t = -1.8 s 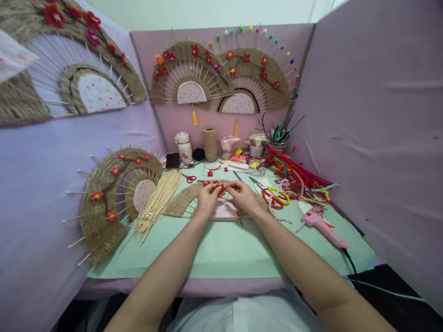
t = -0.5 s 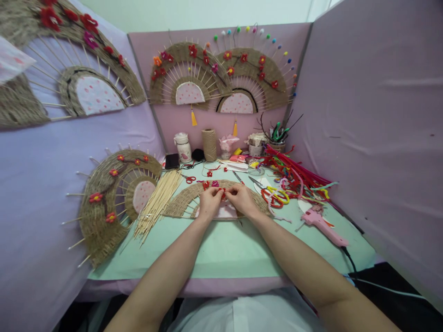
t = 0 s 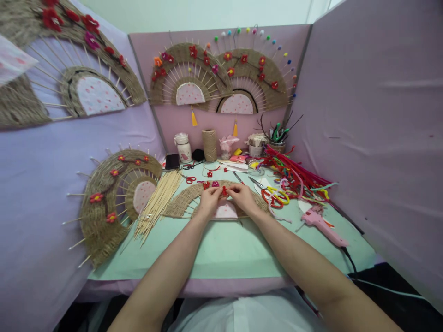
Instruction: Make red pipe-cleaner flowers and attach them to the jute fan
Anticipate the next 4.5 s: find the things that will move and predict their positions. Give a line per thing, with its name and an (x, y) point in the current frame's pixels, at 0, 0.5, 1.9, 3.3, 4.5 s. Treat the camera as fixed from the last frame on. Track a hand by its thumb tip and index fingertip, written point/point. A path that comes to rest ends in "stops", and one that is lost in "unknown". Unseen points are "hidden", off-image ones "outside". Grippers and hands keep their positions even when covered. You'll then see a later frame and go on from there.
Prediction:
left hand: (224, 187)/(224, 189) (223, 191)/(223, 192) (224, 190)/(225, 189) (221, 185)/(222, 188) (226, 196)/(227, 196)

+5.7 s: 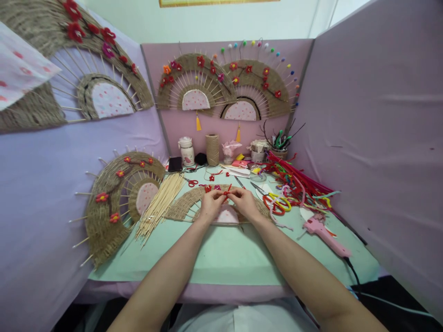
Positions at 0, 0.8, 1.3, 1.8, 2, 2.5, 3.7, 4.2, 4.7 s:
red pipe-cleaner flower: (226, 194) (226, 195) (225, 195) (229, 193) (226, 195) (226, 188) (227, 191) (230, 195) (231, 202)

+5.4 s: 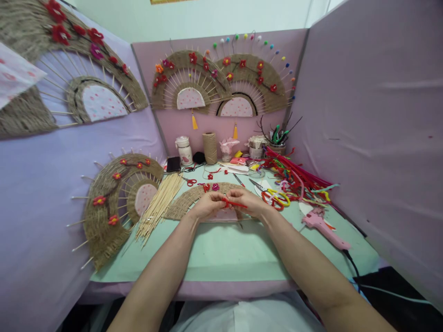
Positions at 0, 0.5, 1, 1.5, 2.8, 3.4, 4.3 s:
red pipe-cleaner flower: (228, 202) (223, 191) (224, 192) (225, 193) (226, 195) (223, 189) (224, 193)
left hand: (228, 203)/(228, 201) (225, 190)/(223, 189) (226, 191)/(225, 189) (226, 192)/(225, 192) (226, 194)/(225, 194) (223, 191)/(221, 186) (225, 190)/(224, 189)
right hand: (225, 198)/(229, 201) (231, 184)/(231, 187) (227, 190)/(226, 189) (228, 192)/(224, 193) (227, 192)/(226, 194) (226, 190)/(225, 189) (228, 191)/(227, 193)

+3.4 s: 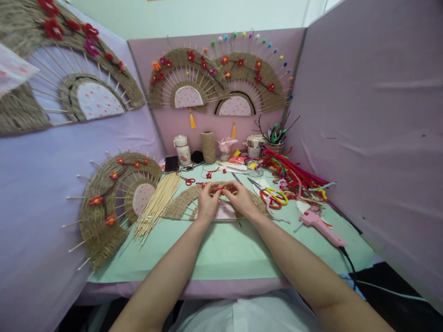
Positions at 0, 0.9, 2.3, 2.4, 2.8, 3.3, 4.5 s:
red pipe-cleaner flower: (221, 188) (222, 192) (216, 191) (216, 191) (213, 190) (213, 193) (217, 205)
left hand: (222, 190)/(220, 185) (224, 189)/(223, 188) (218, 189)/(216, 190) (217, 190)/(217, 189) (211, 188)/(216, 188) (208, 191)/(215, 190) (208, 186)/(209, 185)
right hand: (224, 189)/(224, 188) (226, 190)/(225, 192) (232, 184)/(229, 188) (236, 181)/(233, 186) (242, 177)/(241, 182) (242, 178)/(241, 183) (233, 183)/(234, 188)

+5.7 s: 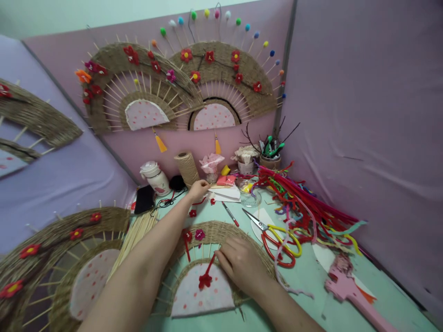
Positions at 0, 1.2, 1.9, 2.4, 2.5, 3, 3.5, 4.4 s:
left hand: (211, 186)/(209, 189) (194, 195)/(196, 197) (237, 273)/(234, 270) (221, 281)/(220, 248) (220, 283)/(218, 248) (220, 289)/(220, 251) (220, 279)/(218, 254) (213, 271)/(213, 260)
right hand: (219, 250)/(223, 259) (216, 262)/(221, 271) (228, 252)/(225, 247) (225, 259)/(224, 257) (224, 259)/(223, 258) (222, 268)/(217, 266) (222, 260)/(222, 262) (215, 280)/(217, 274)

